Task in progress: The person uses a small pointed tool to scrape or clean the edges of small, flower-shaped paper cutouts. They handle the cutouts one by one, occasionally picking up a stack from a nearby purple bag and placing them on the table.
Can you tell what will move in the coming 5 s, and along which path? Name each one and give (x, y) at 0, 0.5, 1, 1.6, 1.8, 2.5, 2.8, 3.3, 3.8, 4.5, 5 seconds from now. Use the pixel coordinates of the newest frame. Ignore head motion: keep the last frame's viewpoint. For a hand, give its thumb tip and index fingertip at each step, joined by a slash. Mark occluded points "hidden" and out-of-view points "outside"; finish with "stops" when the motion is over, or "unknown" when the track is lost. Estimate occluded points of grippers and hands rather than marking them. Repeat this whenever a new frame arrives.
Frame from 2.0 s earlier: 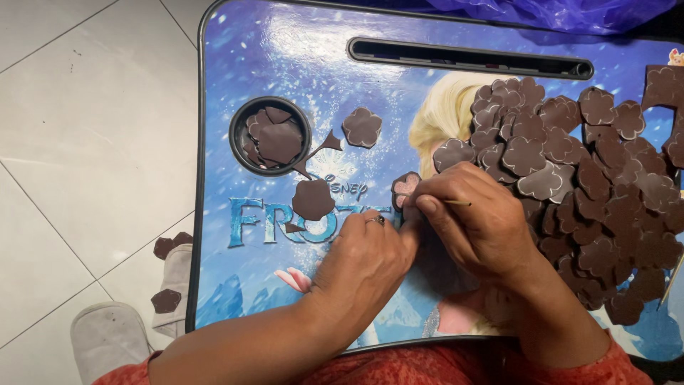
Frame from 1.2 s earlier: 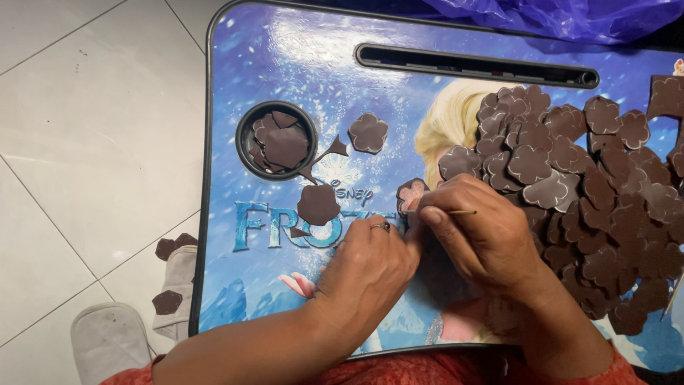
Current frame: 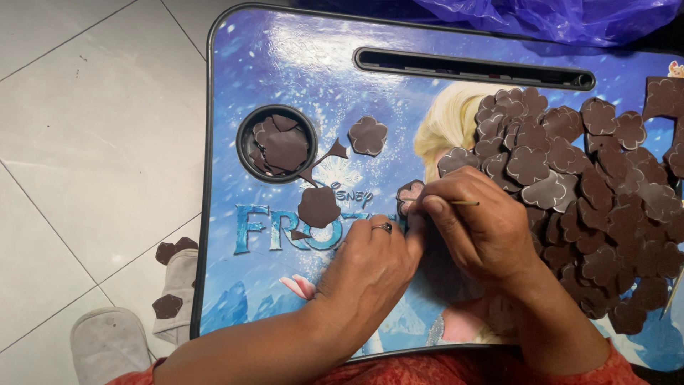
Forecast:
thin pointed stick tool: (457, 202) (419, 190) (373, 156) (315, 174) (292, 177) (232, 176) (218, 203) (191, 253) (171, 290) (136, 312) (149, 295)
pink flower template: (411, 197) (379, 193) (339, 167) (286, 178) (267, 181) (210, 182) (198, 200) (175, 238) (154, 264) (145, 267) (137, 267)
brown flower cutout with traced outline: (410, 196) (377, 192) (336, 166) (282, 177) (261, 179) (205, 179) (193, 196) (169, 234) (153, 258) (144, 262) (134, 259)
left hand: (392, 253)/(399, 226) (354, 249)/(364, 214) (341, 226)/(333, 182) (282, 238)/(278, 191) (257, 241)/(255, 196) (203, 242)/(201, 185) (191, 262)/(188, 205) (145, 283)/(169, 238) (132, 286)/(150, 272) (124, 291)/(139, 276) (111, 290)/(134, 271)
right hand: (428, 197)/(426, 195) (392, 184)/(392, 182) (352, 151)/(353, 149) (296, 172)/(300, 171) (275, 173)/(279, 172) (215, 178)/(220, 177) (203, 201)/(206, 202) (170, 255)/(177, 253) (150, 290)/(152, 287) (112, 310)/(110, 302) (128, 298)/(131, 291)

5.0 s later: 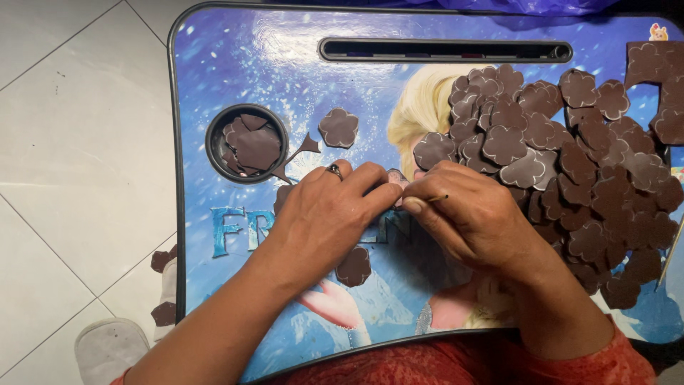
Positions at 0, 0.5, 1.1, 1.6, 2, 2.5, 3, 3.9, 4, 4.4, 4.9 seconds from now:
thin pointed stick tool: (432, 199) (428, 198) (433, 212) (448, 215) (498, 191) (553, 118) (564, 113) outside outside (538, 93) (502, 91)
pink flower template: (398, 184) (384, 201) (376, 215) (401, 196) (447, 172) (518, 138) (528, 124) (678, 39) outside (499, 100) (466, 106)
brown flower cutout with traced outline: (394, 178) (381, 194) (374, 214) (400, 194) (443, 172) (504, 144) (514, 134) (624, 52) (620, 16) stops
brown flower cutout: (338, 128) (338, 128) (338, 128) (338, 128) (338, 128) (338, 128) (458, 78) (487, 112) (491, 123) (466, 124) (453, 118)
left hand: (373, 207)/(395, 188) (364, 220)/(381, 203) (385, 279)/(373, 227) (379, 258)/(379, 254) (423, 235)/(422, 240) (496, 118)/(487, 108) (486, 79)/(487, 46) (497, 106)/(509, 83) (508, 121)/(519, 101) (474, 138)/(475, 81) (460, 115)/(461, 83)
right hand: (407, 205)/(411, 199) (404, 202)/(409, 201) (405, 209)/(410, 208) (418, 215)/(418, 213) (467, 195)/(471, 185) (544, 133)/(542, 105) (543, 132)/(553, 108) outside outside (516, 99)/(518, 87) (481, 104)/(484, 93)

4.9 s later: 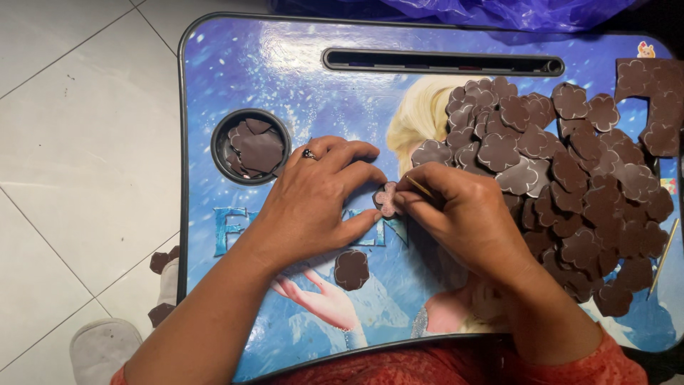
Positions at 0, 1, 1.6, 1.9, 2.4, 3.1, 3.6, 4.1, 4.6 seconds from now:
thin pointed stick tool: (420, 187) (430, 191) (437, 195) (434, 193) (436, 197) (437, 200) (427, 205) (399, 251) (422, 264)
pink flower template: (388, 199) (405, 208) (408, 211) (410, 211) (414, 214) (414, 214) (403, 210) (371, 236) (380, 265)
brown flower cutout: (385, 200) (402, 209) (405, 210) (408, 210) (411, 215) (412, 215) (398, 210) (362, 235) (341, 259)
plain brown rounded cutout: (183, 353) (183, 353) (183, 353) (183, 353) (183, 353) (183, 353) (183, 353) (341, 217) (338, 210)
left hand: (377, 213)/(378, 182) (389, 216)/(394, 188) (387, 215)/(393, 189) (391, 215)/(392, 196) (400, 217)/(395, 201) (398, 214)/(394, 198) (302, 109)/(331, 112) (338, 213)/(339, 179) (328, 230)/(320, 209)
right hand: (400, 198)/(405, 186) (418, 204)/(418, 191) (424, 206)/(419, 194) (423, 206)/(422, 193) (426, 208)/(424, 195) (429, 223)/(426, 191) (418, 225)/(414, 192) (400, 244)/(383, 216) (403, 257)/(393, 242)

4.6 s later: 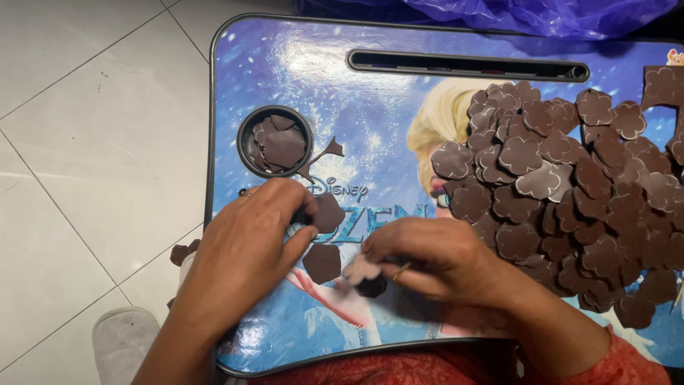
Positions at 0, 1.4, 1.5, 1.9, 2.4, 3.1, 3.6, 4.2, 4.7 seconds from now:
thin pointed stick tool: (402, 271) (443, 175) (441, 176) (441, 179) (431, 179) (449, 177) (437, 185) stops
pink flower template: (361, 269) (400, 187) (400, 188) (399, 188) (396, 188) (403, 188) stops
plain brown rounded cutout: (326, 213) (395, 196) (394, 196) (398, 194) (396, 193) (408, 195) stops
left hand: (312, 232)/(305, 211) (379, 205)/(383, 178) (375, 201)/(382, 177) (379, 198)/(373, 184) (377, 196)/(371, 183) (391, 201)/(384, 182) (390, 204)/(387, 182) (388, 214)/(384, 180) (387, 214)/(385, 180)
right hand: (384, 263)/(374, 247) (416, 186)/(419, 171) (416, 187)/(421, 170) (415, 188)/(421, 174) (407, 185)/(419, 174) (432, 194)/(432, 168) (422, 207)/(420, 177) stops

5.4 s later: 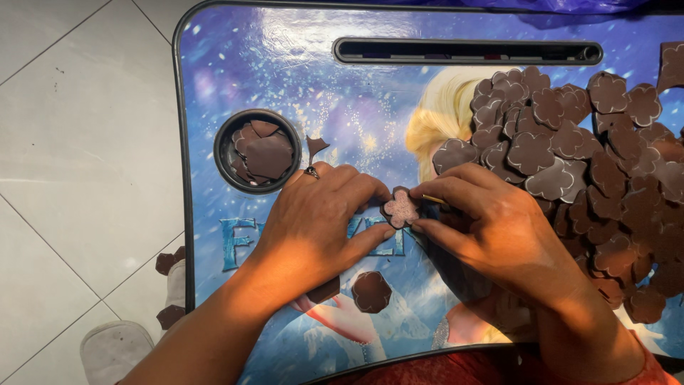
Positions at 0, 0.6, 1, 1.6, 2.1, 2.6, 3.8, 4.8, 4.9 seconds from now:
thin pointed stick tool: (432, 199) (447, 192) (440, 195) (444, 208) (448, 220) (442, 227) (458, 213) stops
left hand: (388, 233)/(383, 200) (391, 216)/(379, 208) (391, 218)/(380, 208) (376, 245)/(396, 207) (374, 265)/(374, 261) (375, 263)/(380, 241) (412, 270)/(389, 223) (403, 278)/(388, 221) (405, 276)/(388, 218)
right hand: (417, 223)/(416, 190) (437, 214)/(435, 189) (432, 213)/(429, 188) (478, 177)/(459, 177) (410, 218)/(406, 215) (408, 223)/(405, 220) (421, 205)/(414, 204) stops

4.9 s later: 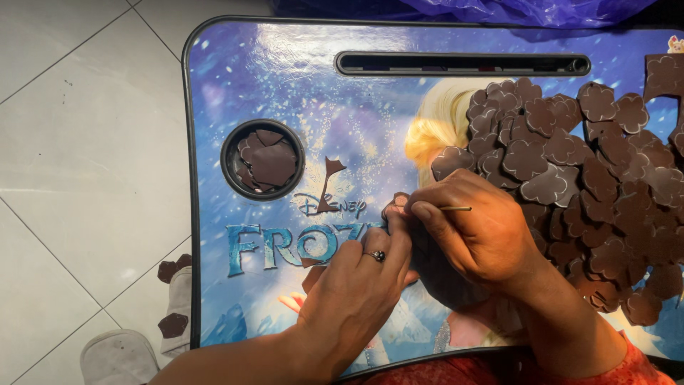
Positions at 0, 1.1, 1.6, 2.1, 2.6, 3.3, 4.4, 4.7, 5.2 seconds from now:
thin pointed stick tool: (452, 209) (463, 200) (459, 201) (463, 195) (467, 196) (463, 194) (448, 202) (446, 205) (456, 196)
pink flower template: (399, 205) (402, 204) (403, 204) (403, 202) (405, 200) (405, 196) (408, 193) (406, 189) (403, 187)
plain brown rounded cutout: (397, 206) (399, 205) (399, 205) (400, 203) (401, 201) (400, 196) (406, 187) stops
left hand: (405, 274)/(389, 218) (406, 271)/(399, 206) (409, 273)/(393, 215) (413, 268)/(407, 206) (412, 266)/(410, 200) (408, 263)/(407, 197) (398, 212)/(410, 189) (392, 211)/(404, 190) (385, 206)/(399, 188)
right hand: (418, 205)/(415, 203) (430, 198)/(431, 196) (425, 197)/(423, 195) (433, 195)/(431, 193) (436, 194)/(438, 195) (434, 198)/(432, 196) (421, 211)/(427, 203) (412, 212)/(419, 200) (423, 206)/(428, 197)

